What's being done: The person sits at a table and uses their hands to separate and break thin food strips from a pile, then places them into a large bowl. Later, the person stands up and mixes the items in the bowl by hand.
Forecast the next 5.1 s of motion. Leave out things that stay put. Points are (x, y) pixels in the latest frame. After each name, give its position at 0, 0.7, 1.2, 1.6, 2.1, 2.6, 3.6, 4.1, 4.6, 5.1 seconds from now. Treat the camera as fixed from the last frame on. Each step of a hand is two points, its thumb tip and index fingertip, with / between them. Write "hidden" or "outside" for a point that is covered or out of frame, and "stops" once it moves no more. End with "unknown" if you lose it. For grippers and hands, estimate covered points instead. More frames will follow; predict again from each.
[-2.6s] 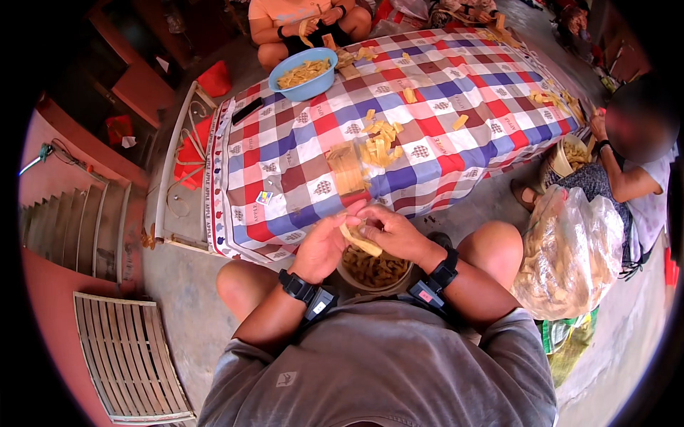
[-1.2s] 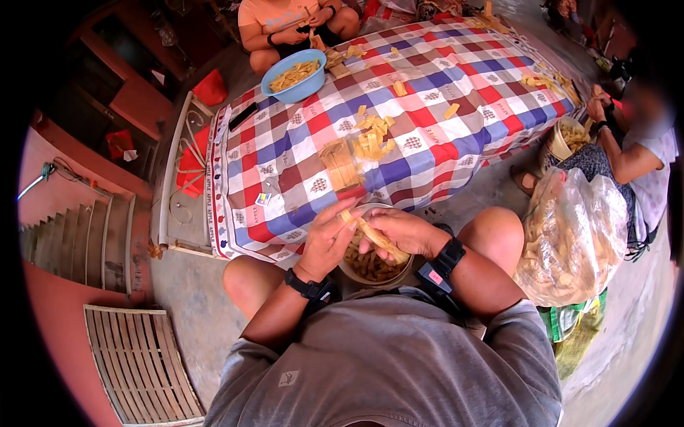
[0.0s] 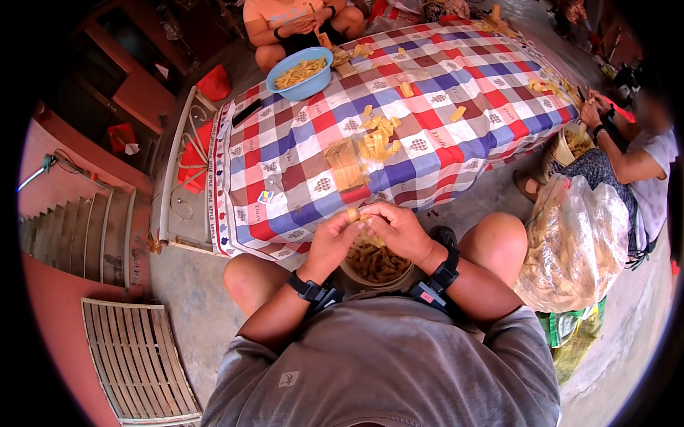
thin yellow food strip: (356, 219) (368, 246) (361, 230) (375, 221) (372, 235) (358, 218) (363, 236) (348, 224) (353, 181) (353, 170)
left hand: (361, 224)/(367, 217) (367, 231)/(374, 229) (360, 226)/(361, 221) (364, 229)/(365, 207) (360, 222)/(365, 222) (342, 218)/(348, 218) (361, 226)/(367, 227) (342, 202)/(354, 209) (339, 177)/(341, 177) (341, 170)/(341, 170)
right hand: (371, 219)/(364, 215) (373, 225)/(364, 204) (371, 220)/(370, 223) (385, 198)/(381, 205) (369, 215)/(369, 217) (375, 221)/(378, 230) (369, 248)/(375, 248) (373, 227)/(381, 230) (366, 180)/(366, 180) (365, 167)/(366, 163)

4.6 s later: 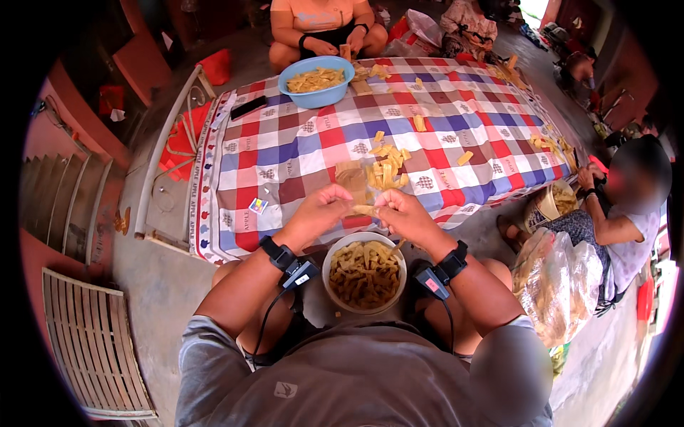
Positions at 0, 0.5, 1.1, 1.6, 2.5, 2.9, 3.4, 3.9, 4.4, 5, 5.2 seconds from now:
thin yellow food strip: (363, 210) (360, 197) (357, 200) hidden hidden hidden hidden hidden hidden hidden hidden
thin yellow food strip: hidden hidden hidden (374, 209) (366, 206) (351, 212) (361, 207) (369, 213) (361, 210) (370, 218) (371, 216)
left hand: (351, 204)/(352, 204) (348, 194)/(348, 194) (345, 199)/(344, 197) (365, 237)/(366, 235) (353, 202)/(368, 217) (349, 209)/(368, 208) (351, 212)/(361, 210) (364, 225)/(373, 230) (361, 220)/(371, 212) (365, 223)/(374, 211) (360, 217)/(366, 202)
right hand: (377, 211)/(376, 211) (372, 195)/(373, 192) (369, 198)/(371, 193) (375, 203)/(375, 191) (381, 204)/(383, 201) (364, 214)/(363, 209) (379, 208)/(376, 203) (380, 205)/(378, 199) (372, 208)/(368, 212) (365, 215)/(360, 227) (373, 209)/(374, 211)

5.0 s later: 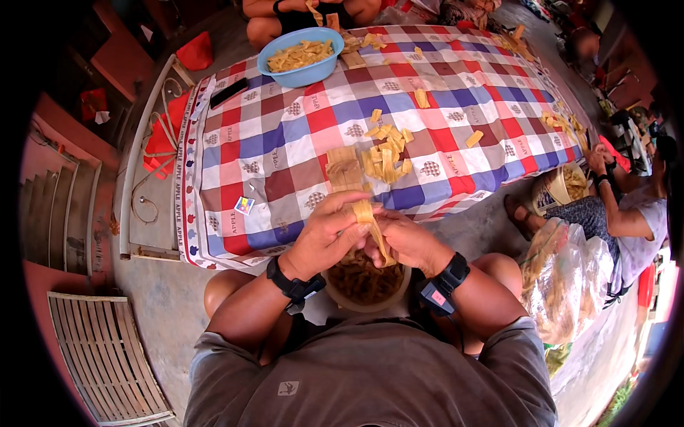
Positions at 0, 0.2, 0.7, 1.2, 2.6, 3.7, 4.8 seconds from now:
thin yellow food strip: (370, 221) (370, 218) (354, 213) (356, 211) (356, 220) (371, 222) (349, 203)
left hand: (364, 229)/(374, 213) (358, 220)/(364, 203) (356, 216)/(363, 202) (361, 220)/(368, 210) (358, 217)/(358, 211) (374, 235)/(382, 231) (348, 206)/(357, 195)
right hand: (363, 216)/(358, 230) (373, 208)/(374, 209) (366, 213)/(371, 209) (368, 217)/(369, 207) (368, 223)/(371, 185) (373, 215)/(374, 219) (366, 217)/(360, 224)

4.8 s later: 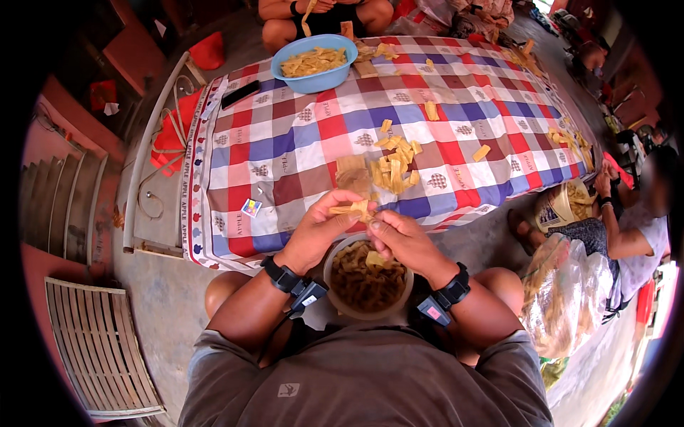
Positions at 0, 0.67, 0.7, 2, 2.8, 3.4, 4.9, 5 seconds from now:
thin yellow food strip: (356, 210) (360, 249) (360, 249) (360, 218) (359, 199) (360, 198) hidden hidden
left hand: (356, 214)/(364, 203) (371, 229)/(375, 234) (371, 230)/(375, 233) (356, 206)/(361, 204) (347, 194)/(345, 194) (345, 198)/(343, 197) (355, 212)/(373, 214) (357, 216)/(372, 225)
right hand: (372, 226)/(365, 232) (367, 253)/(376, 250) (368, 252)/(377, 250) (368, 224)/(374, 227) (374, 200)/(374, 193) (377, 199)/(380, 192) (362, 219)/(358, 215) (362, 223)/(362, 225)

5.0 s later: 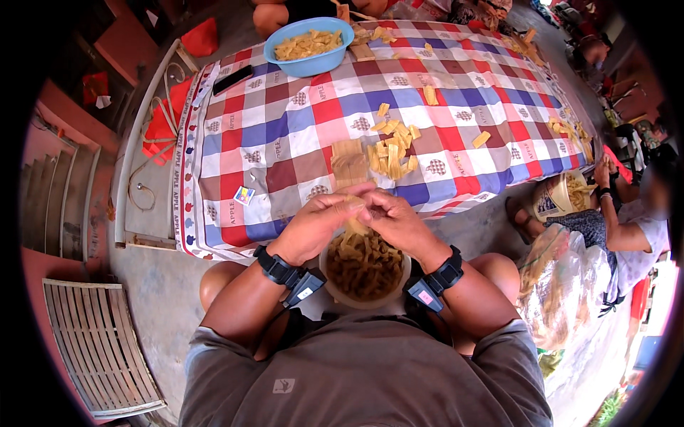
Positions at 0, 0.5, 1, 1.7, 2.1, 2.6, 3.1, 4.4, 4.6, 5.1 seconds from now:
thin yellow food strip: (356, 220) (369, 200) (367, 206) (379, 226) (373, 225) (356, 212) (354, 210) (356, 212) (359, 216) (372, 210)
left hand: (354, 204)/(370, 213) (366, 208)/(366, 205) (356, 204)/(375, 207) (368, 222)/(382, 205) (361, 219)/(369, 201) (357, 212)/(365, 198) (362, 216)/(369, 211) (356, 213)/(356, 205) (356, 219)/(355, 206) (363, 225)/(364, 188)
right hand: (360, 211)/(360, 213) (383, 195)/(384, 191) (375, 195)/(370, 204) (369, 206)/(367, 236) (369, 199)/(364, 214) (367, 208)/(371, 205) (368, 211)/(368, 202) (370, 211)/(373, 185) (369, 212)/(368, 199) (391, 194)/(391, 196)

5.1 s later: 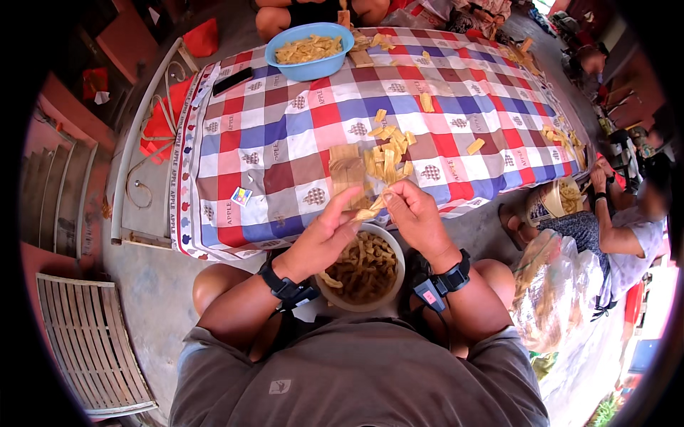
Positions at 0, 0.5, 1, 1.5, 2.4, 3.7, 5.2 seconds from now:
thin yellow food strip: (369, 211) (357, 204) (356, 209) (355, 203) (353, 195) hidden hidden
left hand: (360, 226)/(362, 189) (359, 218)/(363, 209) (343, 199)/(345, 192) (356, 214)/(362, 209) (343, 191)/(344, 189) (379, 237)/(380, 203) (349, 210)/(349, 202)
right hand: (388, 196)/(387, 199) (370, 205)/(367, 199) (364, 216)/(360, 219) (353, 234)/(353, 222) (367, 197)/(368, 191) (371, 202)/(372, 186) (391, 209)/(385, 213)

